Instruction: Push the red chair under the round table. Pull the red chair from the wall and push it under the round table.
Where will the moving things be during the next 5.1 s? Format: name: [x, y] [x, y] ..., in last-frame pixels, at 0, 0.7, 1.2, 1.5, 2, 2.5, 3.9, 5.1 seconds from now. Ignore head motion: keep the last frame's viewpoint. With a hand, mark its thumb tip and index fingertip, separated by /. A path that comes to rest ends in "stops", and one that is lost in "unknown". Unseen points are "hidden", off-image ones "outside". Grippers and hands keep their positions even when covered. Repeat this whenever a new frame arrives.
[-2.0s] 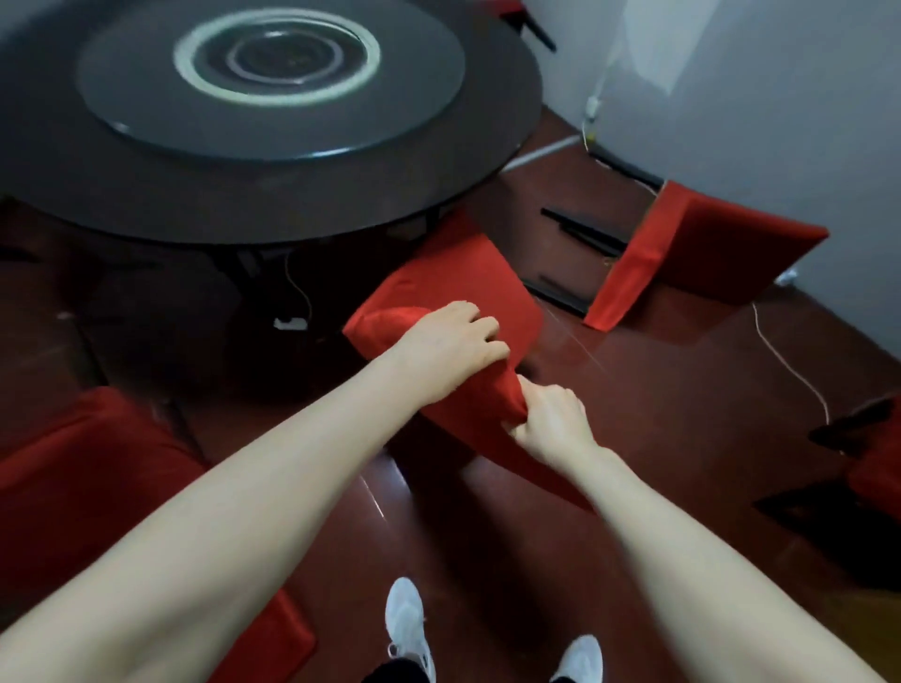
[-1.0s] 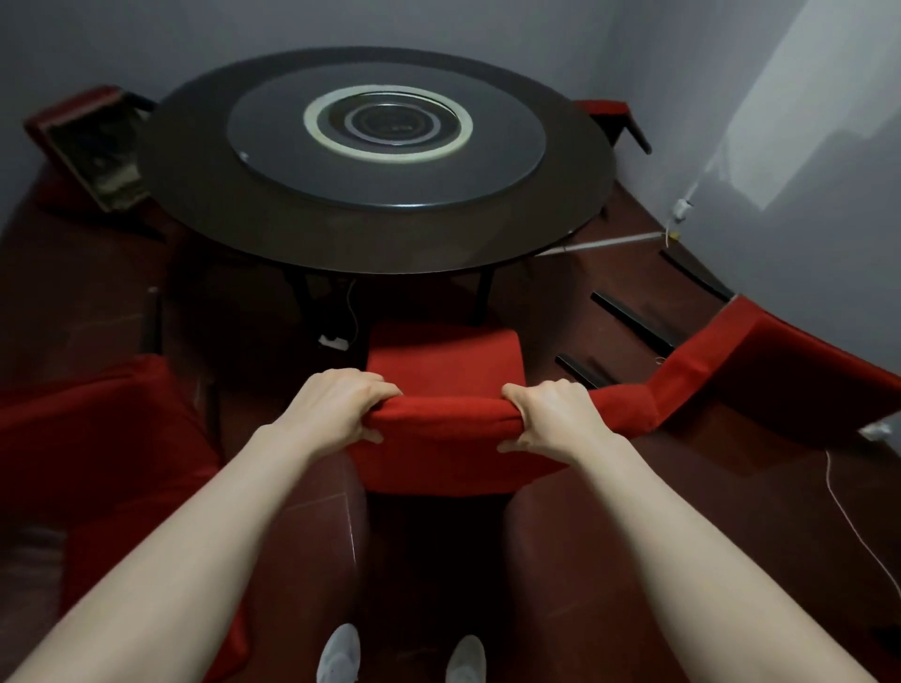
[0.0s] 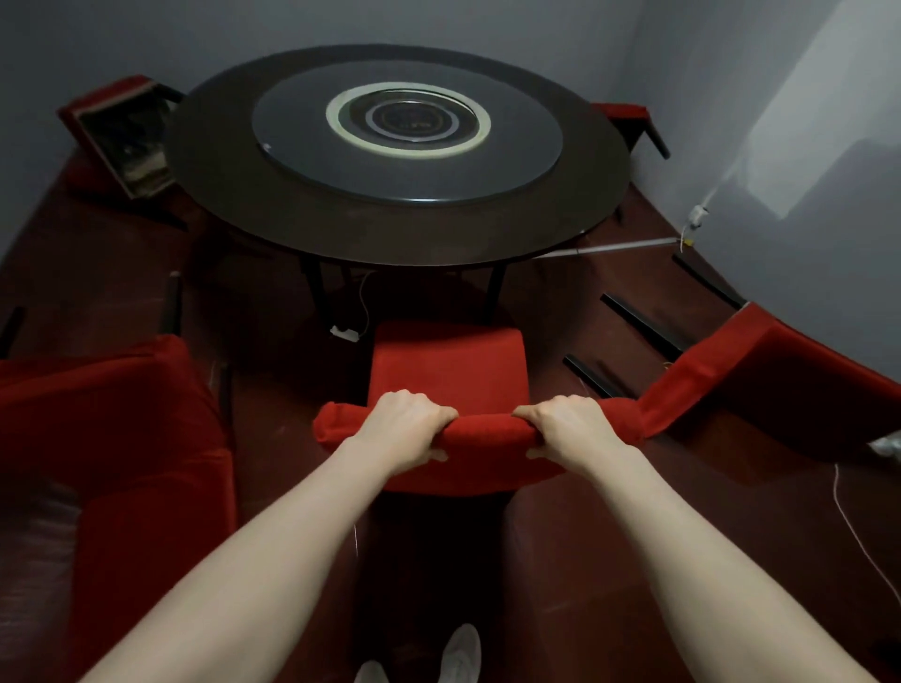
red fabric-covered chair: [458, 401] [459, 413] [454, 420] [454, 422] [458, 410] [465, 421] [531, 356] [531, 356]
left hand: [446, 453]/[447, 418] [476, 479]/[447, 423] [492, 473]/[444, 439] [492, 471]/[441, 442] [491, 447]/[441, 423] [522, 461]/[473, 438] outside outside
right hand: [525, 454]/[512, 416] [533, 474]/[529, 414] [525, 478]/[554, 434] [524, 474]/[557, 437] [524, 452]/[554, 417] [552, 456]/[576, 420] outside outside

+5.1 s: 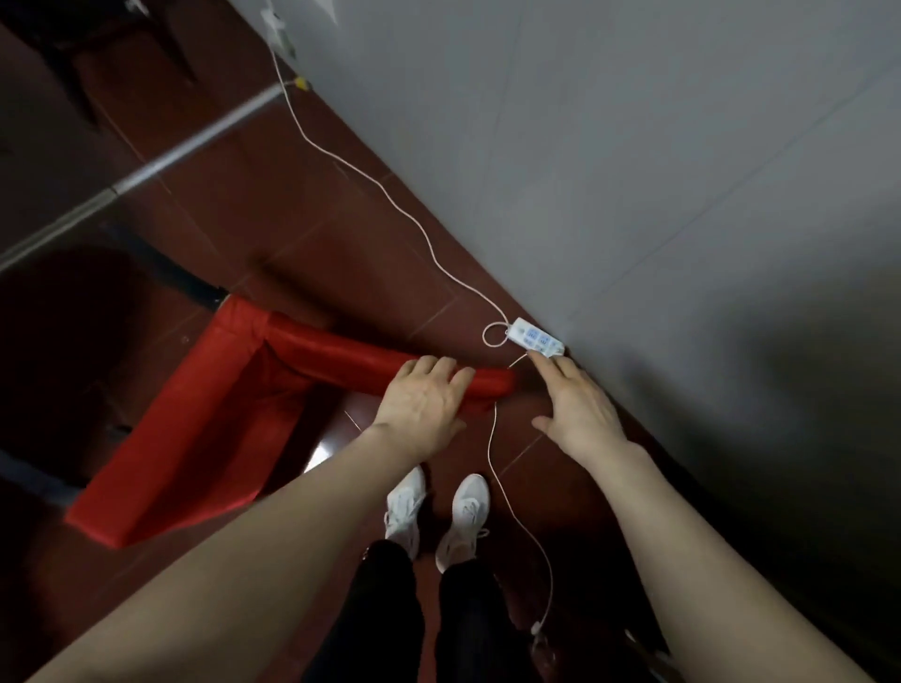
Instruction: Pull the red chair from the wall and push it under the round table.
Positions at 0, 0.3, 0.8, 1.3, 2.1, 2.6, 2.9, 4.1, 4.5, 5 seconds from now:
red fabric-covered chair: [246, 394] [246, 394] [267, 379] [237, 379] [52, 369] outside outside outside outside outside
left hand: [467, 419]/[471, 361] [483, 394]/[490, 349] [475, 388]/[478, 368] [451, 405]/[453, 378] [23, 318]/outside outside outside outside outside outside
right hand: [531, 422]/[533, 348] [525, 399]/[528, 344] [494, 395]/[494, 373] [462, 413]/[466, 386] outside/[47, 209] outside outside outside outside outside

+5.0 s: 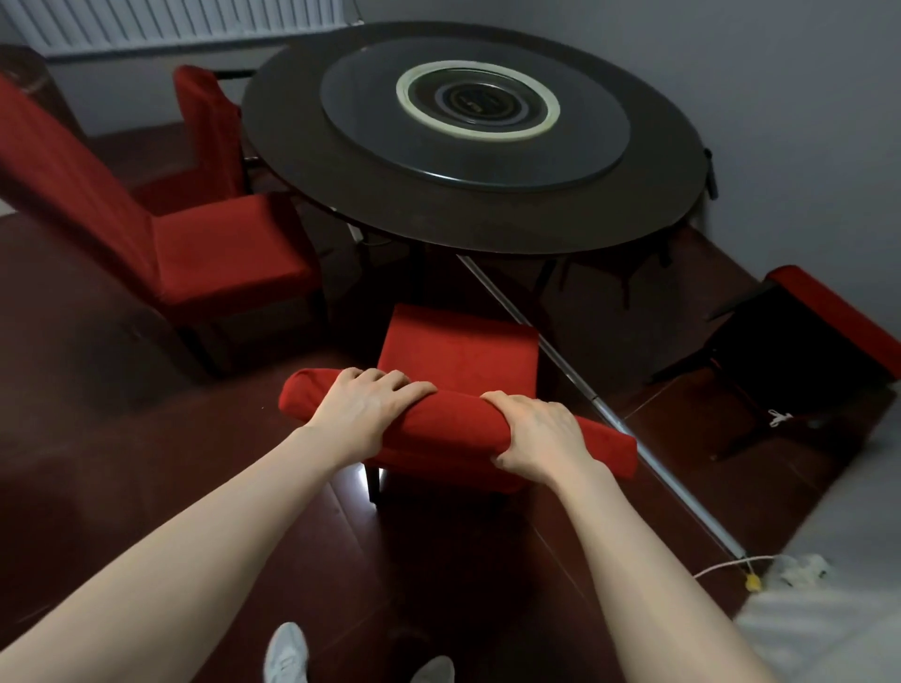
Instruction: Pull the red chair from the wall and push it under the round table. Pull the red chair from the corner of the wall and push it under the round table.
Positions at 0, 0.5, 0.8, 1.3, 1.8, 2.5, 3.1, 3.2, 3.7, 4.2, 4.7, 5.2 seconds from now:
red fabric-covered chair: [458, 401] [459, 393] [462, 415] [519, 357] stops
left hand: [384, 423]/[431, 383] [441, 429]/[433, 384] [475, 397]/[479, 370] [773, 359]/[793, 325] outside outside outside [897, 141]/outside [852, 107]/[863, 93] outside outside outside
right hand: [494, 457]/[483, 394] [484, 466]/[491, 403] [507, 411]/[529, 392] [825, 380]/[822, 351] outside outside outside outside [893, 121]/[894, 108] outside outside outside

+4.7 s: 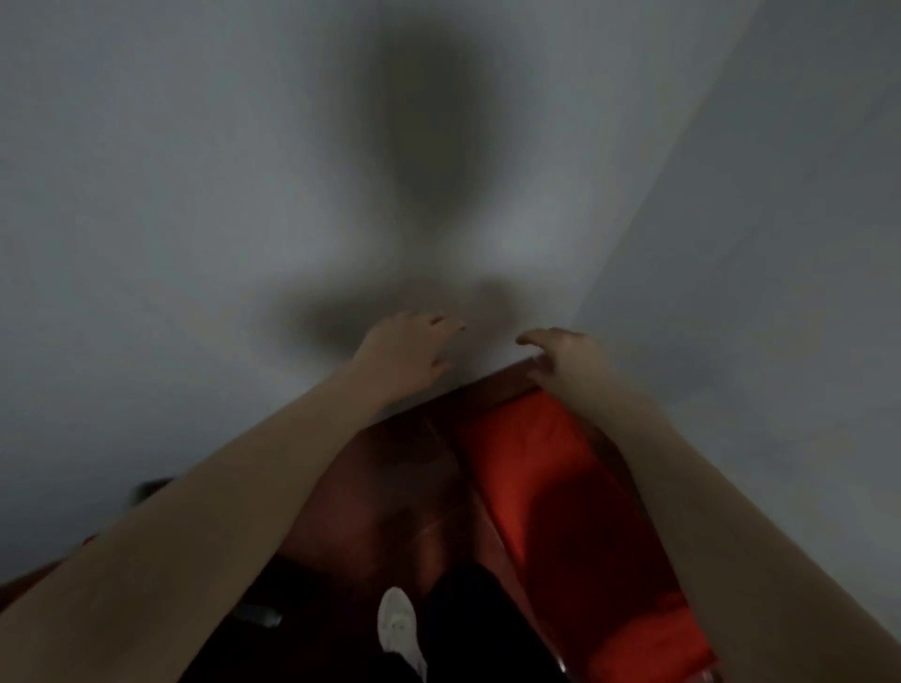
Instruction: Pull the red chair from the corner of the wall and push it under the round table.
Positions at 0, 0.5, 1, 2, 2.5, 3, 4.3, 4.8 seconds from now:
red fabric-covered chair: [584, 542] [584, 542] [584, 542] [549, 500] [546, 492] [549, 486] [827, 663] outside
left hand: [454, 362]/[464, 318] [541, 320]/[559, 295] [531, 367]/[552, 352] [496, 429]/[490, 410] [495, 414]/[487, 415] [495, 410]/[487, 409] [725, 558]/[771, 566] outside
right hand: [532, 376]/[518, 343] [578, 355]/[581, 330] [540, 401]/[554, 381] [478, 444]/[503, 427] [469, 445]/[503, 430] [477, 426]/[508, 428] [690, 554]/[741, 570] outside

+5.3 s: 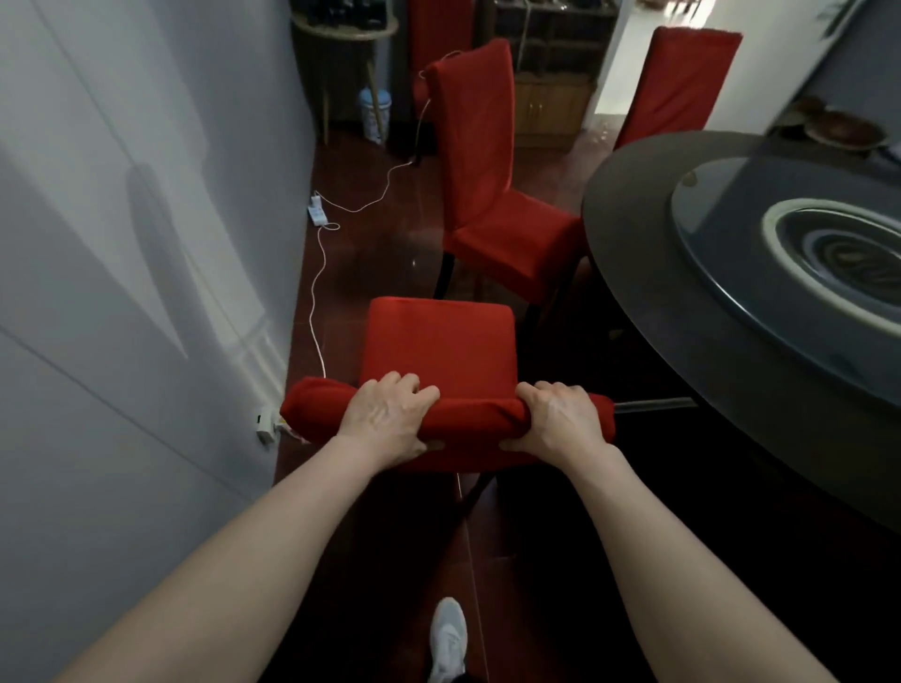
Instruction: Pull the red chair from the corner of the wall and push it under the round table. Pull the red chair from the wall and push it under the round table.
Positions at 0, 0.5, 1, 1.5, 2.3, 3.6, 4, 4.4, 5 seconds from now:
red fabric-covered chair: [448, 387] [451, 381] [466, 388] [419, 393] stops
left hand: [442, 442]/[427, 397] [437, 407]/[417, 376] [435, 398]/[418, 367] [707, 490]/[701, 450] outside outside outside outside outside
right hand: [497, 442]/[518, 402] [484, 403]/[506, 374] [461, 425]/[493, 370] [725, 549]/[775, 480] outside outside outside outside outside

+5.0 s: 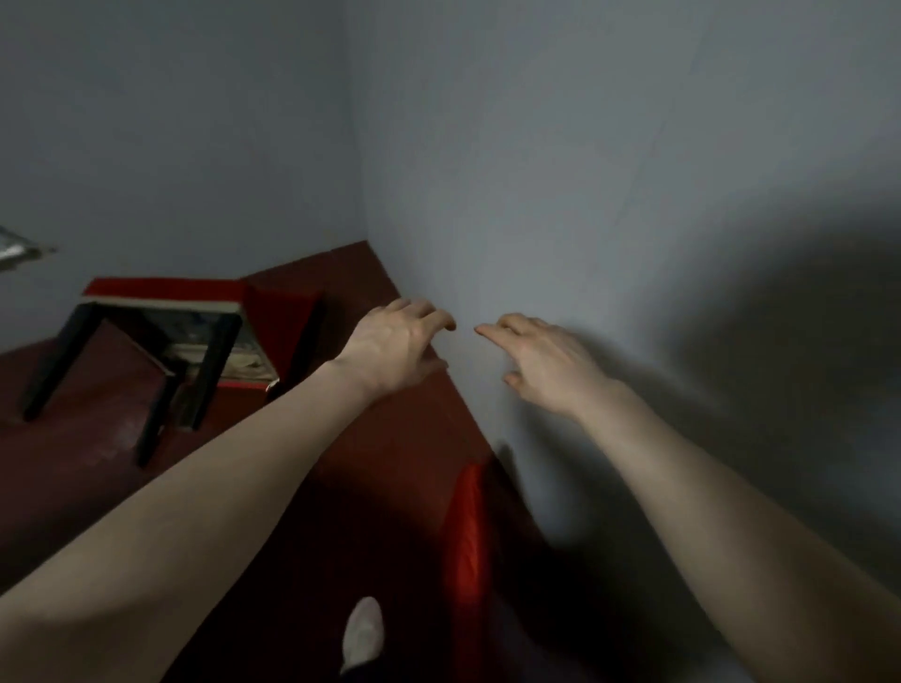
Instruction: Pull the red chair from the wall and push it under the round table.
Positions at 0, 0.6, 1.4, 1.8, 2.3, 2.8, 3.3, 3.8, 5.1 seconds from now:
red fabric-covered chair: [472, 577] [472, 577] [472, 577] [472, 577] [488, 587] [521, 611] outside outside outside
left hand: [447, 363]/[450, 320] [377, 245]/[390, 218] [432, 302]/[455, 290] [454, 389]/[477, 385] [459, 445]/[483, 445] [458, 466]/[492, 473] [530, 585]/[562, 601] outside outside
right hand: [506, 373]/[479, 321] [431, 261]/[428, 222] [451, 326]/[463, 310] [468, 421]/[485, 410] [463, 485]/[480, 477] [455, 504]/[485, 491] [553, 651]/[587, 623] outside outside

